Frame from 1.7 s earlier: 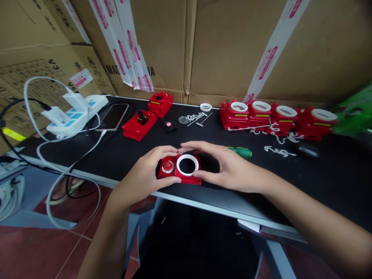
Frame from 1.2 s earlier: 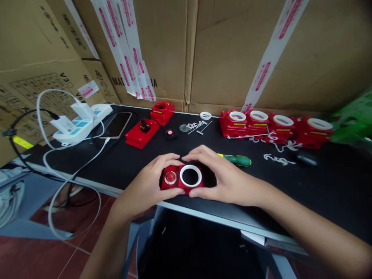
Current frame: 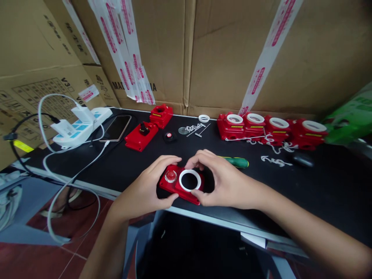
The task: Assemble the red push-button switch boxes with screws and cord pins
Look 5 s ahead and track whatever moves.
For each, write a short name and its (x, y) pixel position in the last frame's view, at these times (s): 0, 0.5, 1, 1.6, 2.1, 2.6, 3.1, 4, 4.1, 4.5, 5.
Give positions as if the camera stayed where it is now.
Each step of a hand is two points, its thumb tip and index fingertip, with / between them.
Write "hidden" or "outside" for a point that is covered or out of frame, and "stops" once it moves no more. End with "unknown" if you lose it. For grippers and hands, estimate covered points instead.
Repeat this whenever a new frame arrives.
red switch cover with white ring and button: (182, 183) (186, 182) (186, 185) (186, 182) (184, 181) (181, 176) (182, 174) (184, 181) (182, 182) (183, 184) (185, 188)
red base plate with black switch block: (142, 136) (142, 136) (142, 136) (142, 136) (142, 136) (142, 136) (133, 143) (145, 157) (144, 158) (148, 156) (153, 161)
left hand: (174, 193)/(182, 162) (184, 192)/(184, 163) (179, 194)/(181, 165) (184, 193)/(181, 167) (182, 191)/(181, 165) (138, 147)/(124, 130) (132, 152)/(115, 133) (139, 168)/(137, 153) (136, 166)/(132, 150) (136, 167)/(136, 154) (139, 172)/(141, 153)
right hand: (195, 192)/(188, 173) (191, 187)/(191, 163) (194, 196)/(182, 169) (188, 188)/(184, 161) (185, 187)/(184, 165) (188, 185)/(183, 165) (190, 183)/(187, 165) (193, 187)/(182, 163) (193, 188)/(182, 164) (193, 193)/(180, 170) (196, 196)/(180, 172)

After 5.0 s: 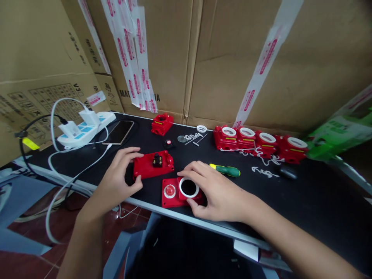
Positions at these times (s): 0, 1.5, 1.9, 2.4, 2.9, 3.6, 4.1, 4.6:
red base plate with black switch block: (153, 165) (153, 167) (153, 167) (153, 167) (153, 167) (149, 172) (152, 170) (154, 170)
black square insert with pink center: (169, 143) (136, 152) (137, 150) (138, 148) (153, 156) (150, 163) (156, 162) (156, 162)
black square insert with pink center: hidden hidden hidden (130, 152) (142, 152) stops
left hand: (139, 174)/(143, 157) (137, 159)/(132, 152) (136, 159)/(132, 158) (131, 156)/(130, 156) (138, 148)/(137, 141) (143, 170)/(145, 160) (148, 175)/(150, 160) (150, 174)/(154, 165)
right hand: (191, 199)/(178, 176) (135, 150)/(144, 152) (131, 157)/(137, 153) (144, 155)/(145, 148) (157, 165)/(156, 154) (161, 162)/(157, 164) (178, 130)/(176, 131) (182, 141)/(180, 135)

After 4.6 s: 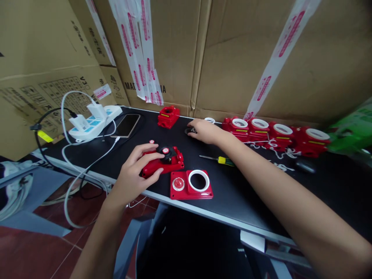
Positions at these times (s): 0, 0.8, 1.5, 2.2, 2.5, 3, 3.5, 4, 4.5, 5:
red switch cover with white ring and button: (191, 184) (191, 184) (191, 184) (191, 184) (191, 184) (191, 184) (191, 184) (190, 185) (177, 150) (166, 149)
thin translucent gray disc: (190, 129) (188, 126) (166, 148) stops
left hand: (158, 166)/(163, 157) (159, 166)/(169, 158) (160, 165)/(161, 157) (159, 165)/(162, 158) (160, 165)/(162, 157) (160, 165)/(162, 157) (161, 167)/(161, 156) (162, 167)/(162, 153) (142, 159)/(142, 138) (159, 163)/(146, 136)
right hand: (189, 134)/(187, 128) (188, 132)/(185, 124) (171, 153)/(160, 141) (169, 151)/(161, 139) (169, 151)/(161, 140) (177, 128)/(175, 120) (213, 156)/(209, 152) (201, 196)/(198, 175) (188, 162)/(187, 143) (174, 157)/(171, 141)

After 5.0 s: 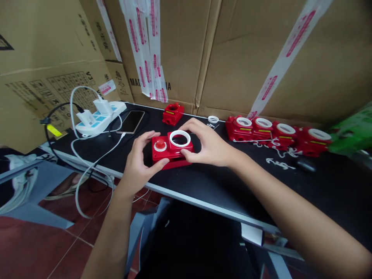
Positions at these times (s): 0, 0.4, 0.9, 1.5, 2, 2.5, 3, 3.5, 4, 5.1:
red switch cover with white ring and button: (173, 146) (171, 148) (171, 150) (172, 150) (174, 151) (173, 154) (186, 165) (186, 166) (187, 166) (190, 164)
red base plate with black switch block: (173, 160) (172, 162) (172, 162) (173, 161) (174, 162) (175, 164) (187, 176) (187, 176) (188, 177) (191, 175)
black square insert with pink center: (177, 149) (177, 149) (177, 149) (178, 147) (180, 149) (182, 150) (198, 162) (198, 164) (199, 165) (199, 161)
thin translucent gray disc: (177, 146) (177, 146) (177, 146) (177, 145) (179, 147) (180, 149) (195, 161) stops
left hand: (166, 159)/(155, 132) (163, 160)/(159, 136) (163, 160)/(164, 138) (171, 160)/(178, 148) (172, 161)/(179, 148) (171, 166)/(167, 149) (186, 179)/(180, 158) (186, 179)/(180, 162) (188, 180)/(182, 156) (193, 175)/(189, 157)
right hand: (182, 153)/(179, 137) (181, 156)/(177, 141) (179, 157)/(176, 144) (178, 158)/(175, 143) (180, 161)/(176, 142) (185, 163)/(179, 144) (199, 179)/(195, 158) (198, 182)/(196, 161) (198, 182)/(196, 162) (205, 174)/(195, 149)

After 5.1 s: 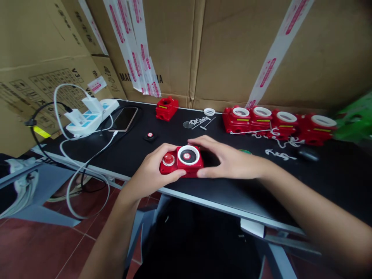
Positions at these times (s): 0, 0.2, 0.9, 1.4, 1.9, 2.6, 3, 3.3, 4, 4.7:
green and yellow screwdriver: (242, 152) (242, 152) (242, 152) (242, 152) (242, 152) (242, 152) (242, 152) hidden hidden (230, 157)
small metal screw: hidden hidden (201, 116) (206, 157) (200, 165) (200, 168) stops
right hand: (196, 169)/(187, 143) (209, 118)/(203, 117) (202, 116)/(201, 116) (207, 158)/(210, 156) (203, 166)/(209, 169) (204, 169)/(207, 173) (205, 170)/(208, 175) (205, 171)/(204, 175) (208, 167)/(207, 168) (232, 162)/(225, 155)

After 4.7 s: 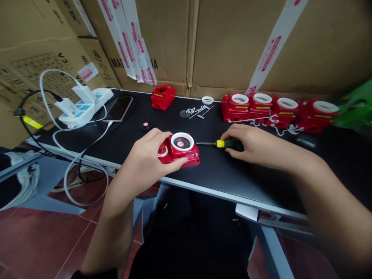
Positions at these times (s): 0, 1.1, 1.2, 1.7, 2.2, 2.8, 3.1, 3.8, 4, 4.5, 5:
green and yellow screwdriver: (226, 144) (238, 127) (235, 129) (234, 130) (235, 130) (235, 129) (236, 131) (213, 124) (209, 122) (208, 120) (216, 125)
small metal screw: (197, 155) (198, 155) (198, 154) (197, 155) (197, 154) (198, 154) (198, 154) (206, 156) stops
right hand: (228, 150)/(221, 143) (247, 117)/(245, 107) (244, 119)/(243, 108) (240, 123)/(244, 109) (240, 126)/(245, 109) (242, 125)/(248, 108) (242, 126)/(250, 112) (214, 127)/(214, 115) (194, 120)/(219, 107) (200, 109)/(191, 102) (198, 116)/(226, 115)

